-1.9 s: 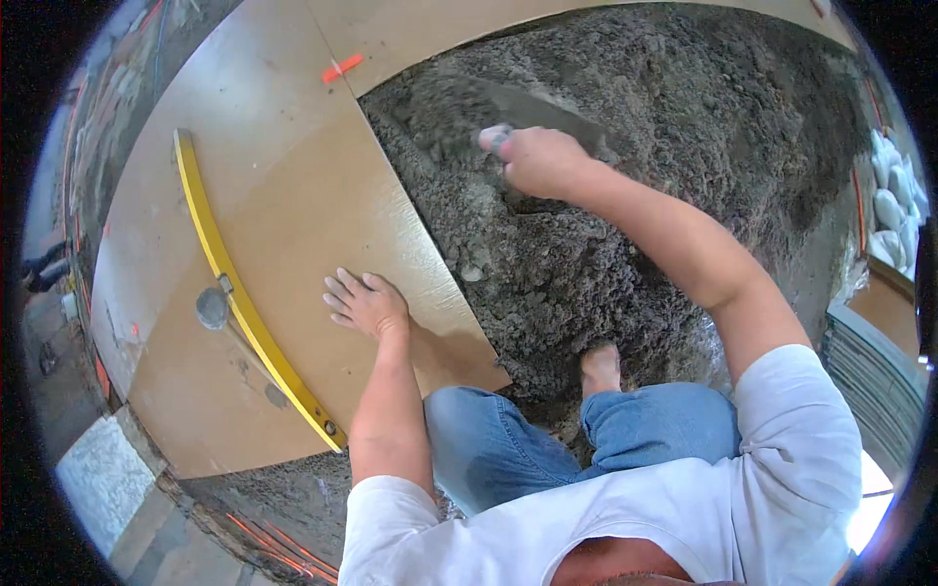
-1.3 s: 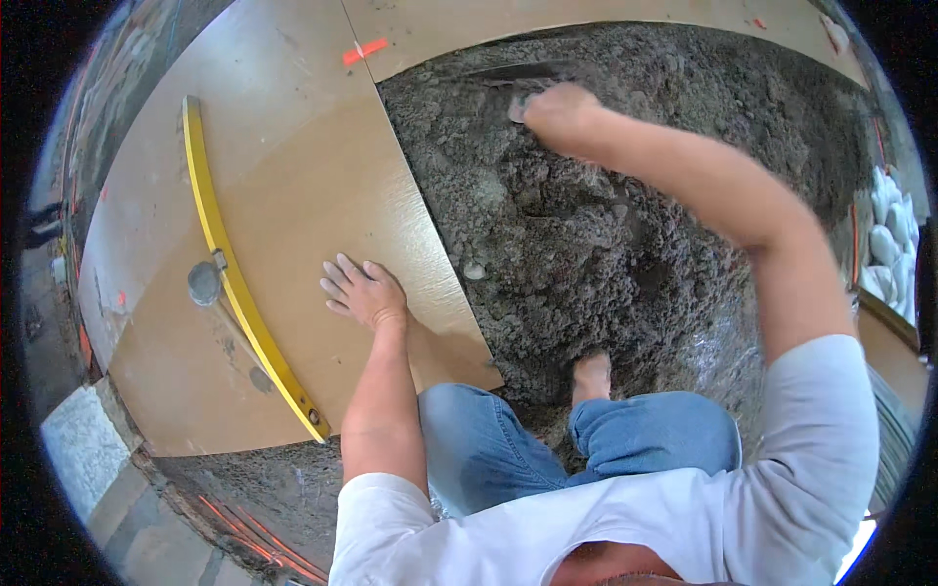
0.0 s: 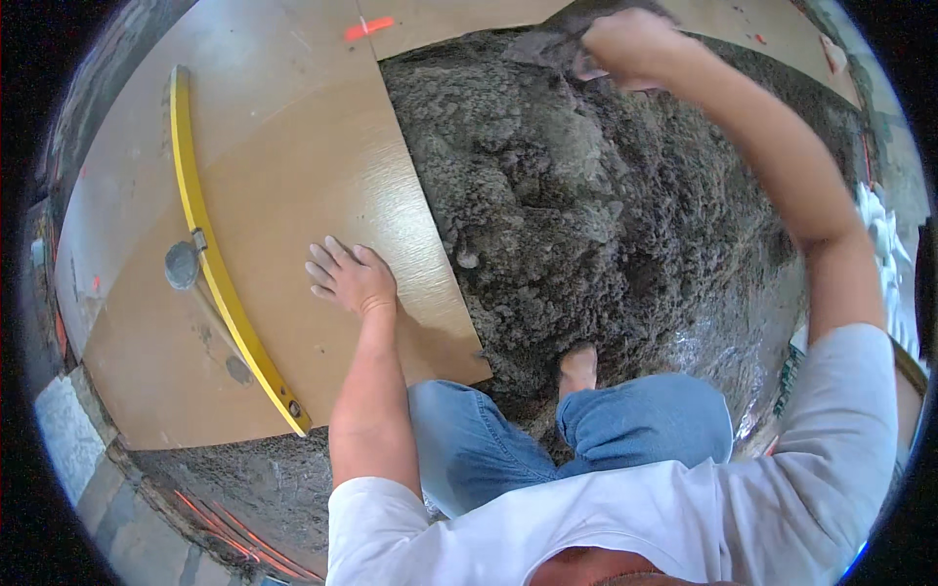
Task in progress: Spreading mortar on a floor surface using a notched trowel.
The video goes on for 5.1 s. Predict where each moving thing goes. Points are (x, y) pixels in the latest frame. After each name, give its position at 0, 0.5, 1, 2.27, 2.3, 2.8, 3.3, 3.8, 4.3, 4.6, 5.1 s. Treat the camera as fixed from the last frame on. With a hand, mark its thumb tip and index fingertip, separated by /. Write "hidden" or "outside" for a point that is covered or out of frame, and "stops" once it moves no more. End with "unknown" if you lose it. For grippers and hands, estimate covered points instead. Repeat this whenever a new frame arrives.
notched trowel with red handle: (583, 37) (648, 199) (636, 168) (661, 187) (670, 189) (607, 130) (646, 247) (645, 235) (569, 208) (609, 241) (513, 210)
right hand: (622, 74)/(604, 76) (662, 221)/(670, 236) (654, 192)/(646, 193) (645, 211)/(647, 201) (655, 224)/(657, 213) (605, 125)/(610, 162) (650, 239)/(657, 275) (677, 249)/(672, 257) (570, 204)/(576, 217) (646, 262)/(636, 264) (507, 211)/(512, 219)

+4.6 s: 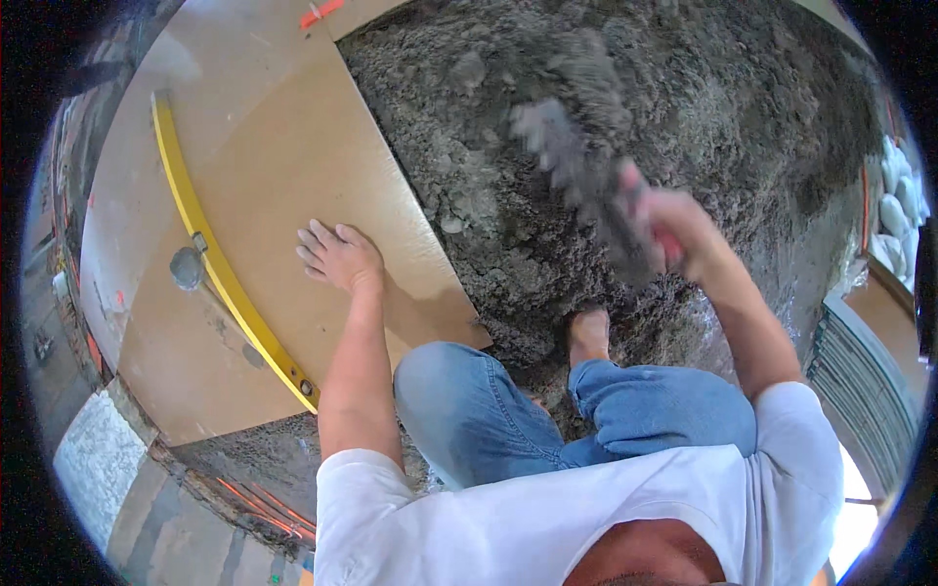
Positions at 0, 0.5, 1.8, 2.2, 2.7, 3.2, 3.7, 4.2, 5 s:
notched trowel with red handle: (598, 193) (489, 169) (465, 154) (446, 123) (609, 189) (585, 138) (552, 95) (546, 228) (566, 214)
right hand: (642, 215)/(632, 218) (482, 171)/(489, 178) (478, 172)/(490, 191) (430, 125)/(437, 137) (655, 227)/(654, 234) (577, 147)/(594, 170) (547, 141)/(543, 134) (559, 248)/(576, 263) (565, 256)/(573, 254)

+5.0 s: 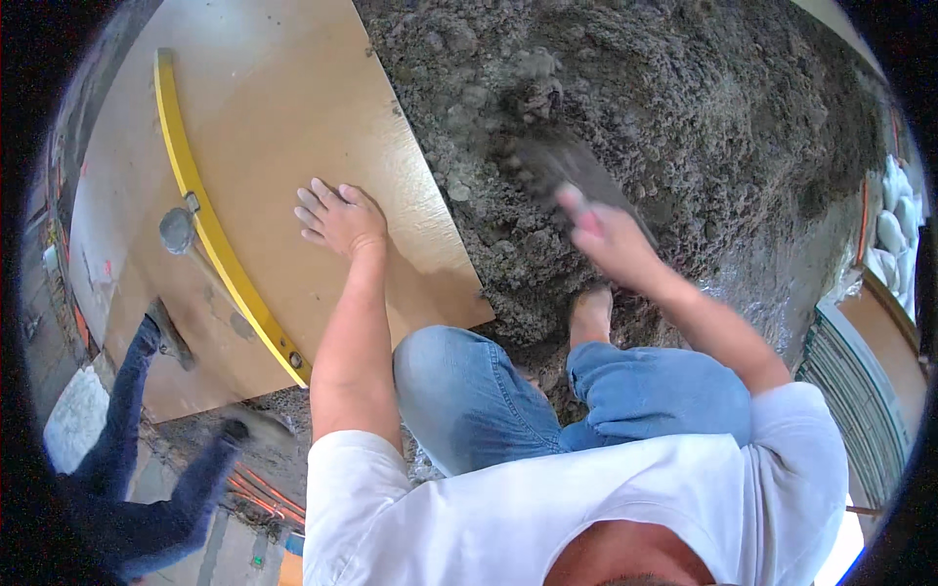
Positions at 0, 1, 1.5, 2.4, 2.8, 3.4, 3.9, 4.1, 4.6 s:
notched trowel with red handle: (579, 188) (532, 226) (523, 228) (448, 81) (478, 109) (660, 125) (615, 152) (733, 142) (608, 94)
left hand: (345, 189)/(314, 183) (348, 189)/(316, 182) (348, 188)/(315, 182) (348, 193)/(319, 185) (347, 193)/(316, 186) (347, 184)/(318, 178) (387, 158)/(355, 141) (476, 143)/(461, 103) (369, 168)/(338, 151)
right hand: (576, 230)/(583, 230) (549, 258)/(558, 263) (540, 264)/(545, 267) (437, 91)/(445, 101) (488, 109)/(488, 113) (653, 176)/(655, 157) (629, 215)/(617, 195) (699, 181)/(698, 184) (583, 129)/(581, 126)

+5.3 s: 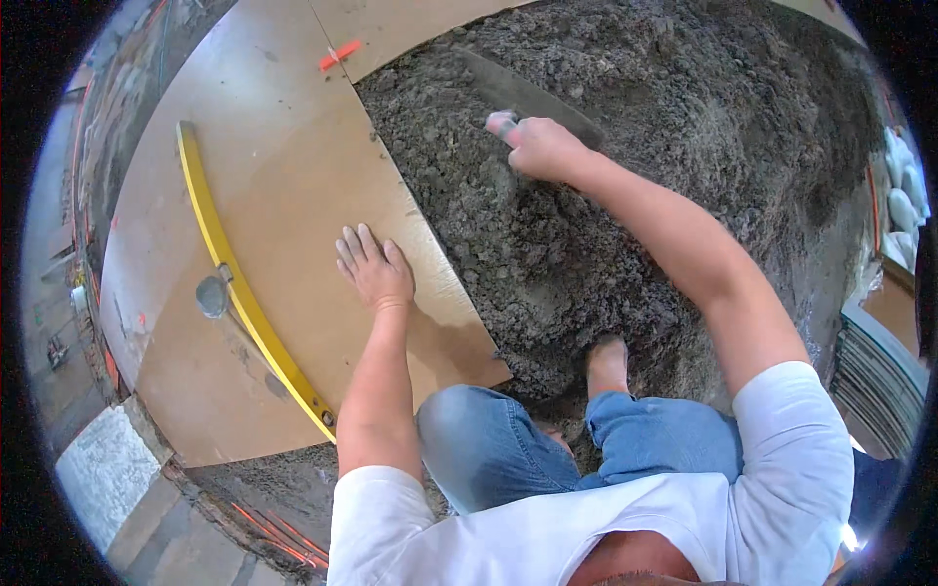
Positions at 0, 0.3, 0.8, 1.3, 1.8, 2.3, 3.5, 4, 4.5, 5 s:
notched trowel with red handle: (525, 105) (557, 154) (523, 67) (508, 58) (619, 60) (621, 119) (538, 229) (584, 272) (442, 300) (406, 168)
left hand: (389, 245)/(361, 227) (389, 249)/(361, 231) (386, 250)/(360, 232) (388, 250)/(362, 232) (386, 249)/(361, 230) (380, 248)/(356, 230) (379, 269)/(351, 253) (351, 277)/(322, 277) (355, 288)/(328, 279) (352, 285)/(327, 278)
right hand: (531, 156)/(528, 151) (594, 215)/(595, 205) (544, 116)/(551, 115) (517, 100)/(528, 107) (608, 118)/(614, 122) (621, 164)/(628, 167) (562, 287)/(563, 275) (600, 334)/(605, 323) (489, 316)/(498, 311) (423, 163)/(425, 170)

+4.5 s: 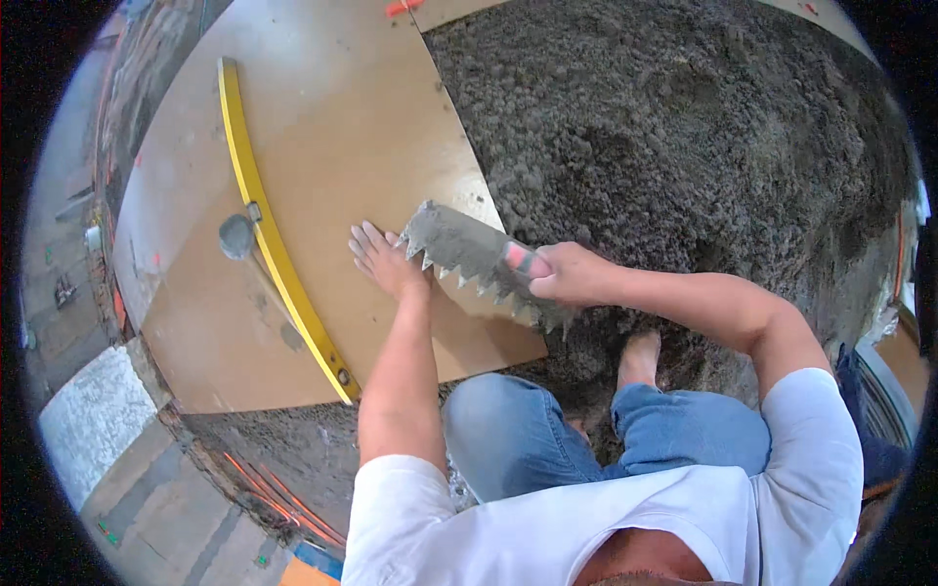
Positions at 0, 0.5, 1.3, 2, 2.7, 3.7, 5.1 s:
notched trowel with red handle: (491, 261) (476, 116) (536, 217) (664, 238) (642, 283) (640, 301) (564, 307)
left hand: (392, 239)/(364, 226) (390, 235)/(363, 225) (388, 230)/(361, 220) (429, 239)/(404, 219) (521, 319)/(523, 292) (420, 213)/(390, 199) (428, 211)/(397, 196)
right hand: (538, 285)/(546, 281) (496, 113)/(496, 122) (558, 215)/(558, 244) (663, 278)/(665, 270) (673, 331)/(670, 322) (682, 338)/(678, 325) (581, 297)/(590, 301)

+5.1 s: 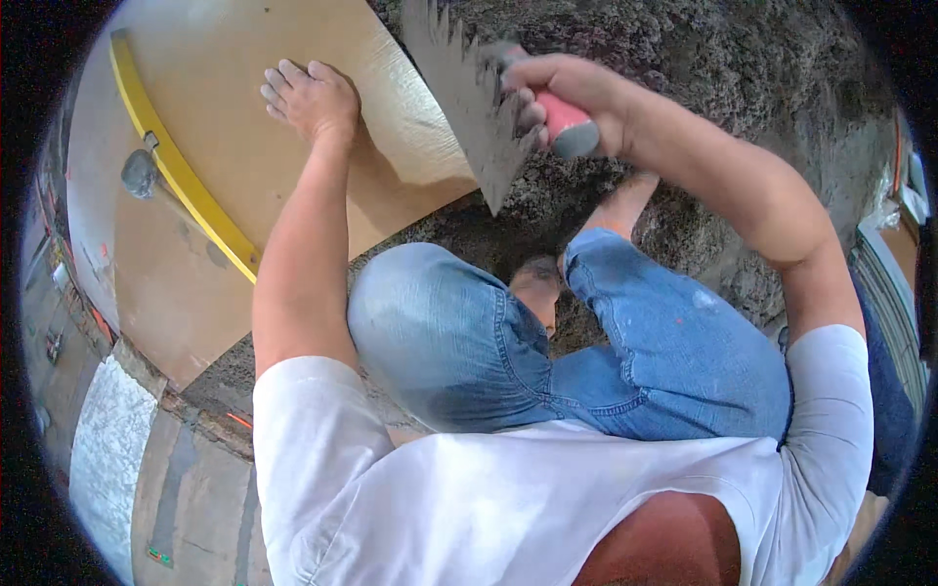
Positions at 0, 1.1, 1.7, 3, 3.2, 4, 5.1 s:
notched trowel with red handle: (484, 103) (732, 114) outside hidden hidden hidden hidden
left hand: (317, 63)/(283, 61) (302, 76)/(274, 73) (304, 78)/(276, 75) (302, 60)/(271, 64) (299, 64)/(269, 67) unknown
right hand: (505, 85)/(520, 90) (713, 171)/(713, 159) (643, 21)/(640, 16) outside outside outside unknown

